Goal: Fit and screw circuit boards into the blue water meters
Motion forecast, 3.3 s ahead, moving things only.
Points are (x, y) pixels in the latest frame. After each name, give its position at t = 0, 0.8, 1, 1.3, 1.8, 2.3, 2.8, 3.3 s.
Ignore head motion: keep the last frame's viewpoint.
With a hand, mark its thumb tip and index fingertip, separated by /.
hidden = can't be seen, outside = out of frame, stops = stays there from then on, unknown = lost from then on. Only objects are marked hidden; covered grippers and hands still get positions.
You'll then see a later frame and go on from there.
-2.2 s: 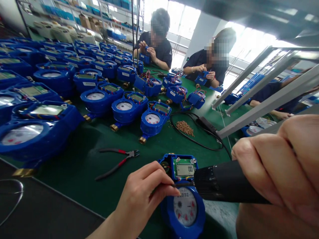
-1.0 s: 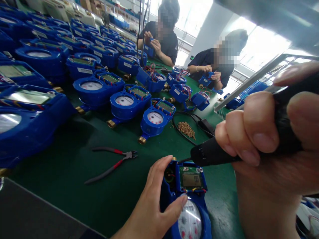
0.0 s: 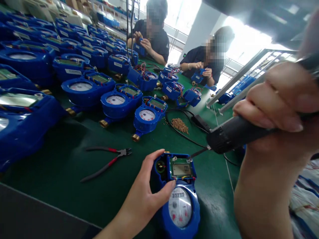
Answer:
black electric screwdriver: (254, 123) (211, 170) (206, 165) stops
blue water meter with fitted board: (177, 193) (156, 185) (156, 184) (157, 184) (161, 186) (162, 189) (173, 180) (114, 170)
left hand: (171, 177)/(163, 151) (172, 169)/(161, 149) (172, 171)/(165, 153) (178, 177)/(178, 174) (176, 180)/(172, 164) (176, 177)/(167, 156) (167, 189)/(154, 158) (46, 236)/(40, 183)
right hand: (309, 50)/(286, 44) (197, 160)/(199, 148) (194, 169)/(193, 154) (198, 174)/(183, 158) (195, 177)/(182, 155) (193, 182)/(181, 156) (184, 186)/(178, 169) (95, 179)/(104, 164)

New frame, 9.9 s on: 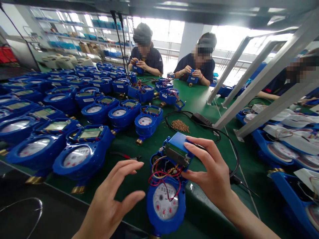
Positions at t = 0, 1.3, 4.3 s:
blue water meter with loose wires: (167, 186) (169, 185) (163, 181)
left hand: (143, 186)/(143, 165) (159, 198)/(151, 165) (167, 206)/(146, 175)
right hand: (182, 162)/(184, 145) (173, 161)/(187, 144) (178, 160)/(180, 143)

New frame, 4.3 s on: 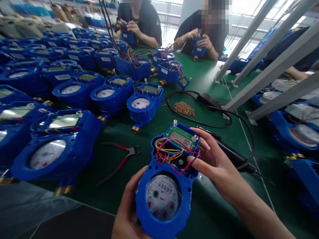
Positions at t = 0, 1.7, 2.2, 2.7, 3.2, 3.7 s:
blue water meter with loose wires: (168, 181) (175, 186) (175, 187) (176, 188) (180, 192) (176, 188)
left hand: (174, 211)/(145, 171) (163, 201)/(147, 179) (146, 205)/(148, 179) (164, 199)/(150, 173) (172, 206)/(152, 174) (159, 195)/(148, 175)

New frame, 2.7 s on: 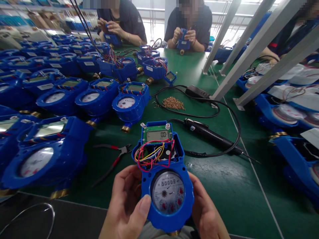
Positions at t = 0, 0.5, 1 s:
left hand: (149, 186)/(139, 166) (156, 191)/(140, 167) (146, 184)/(137, 168)
right hand: (206, 214)/(179, 170) (185, 185)/(180, 156) (180, 185)/(181, 157)

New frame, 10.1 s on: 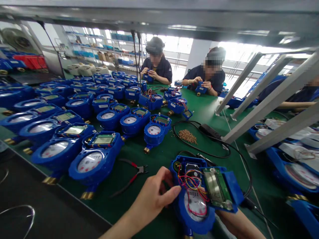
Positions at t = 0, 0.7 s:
blue water meter with loose wires: (194, 194) (208, 197)
blue water meter with fitted board: (157, 130) (160, 136)
left hand: (180, 186)/(173, 181) (156, 133)/(156, 133)
right hand: (203, 189)/(192, 188) (212, 186)/(204, 180)

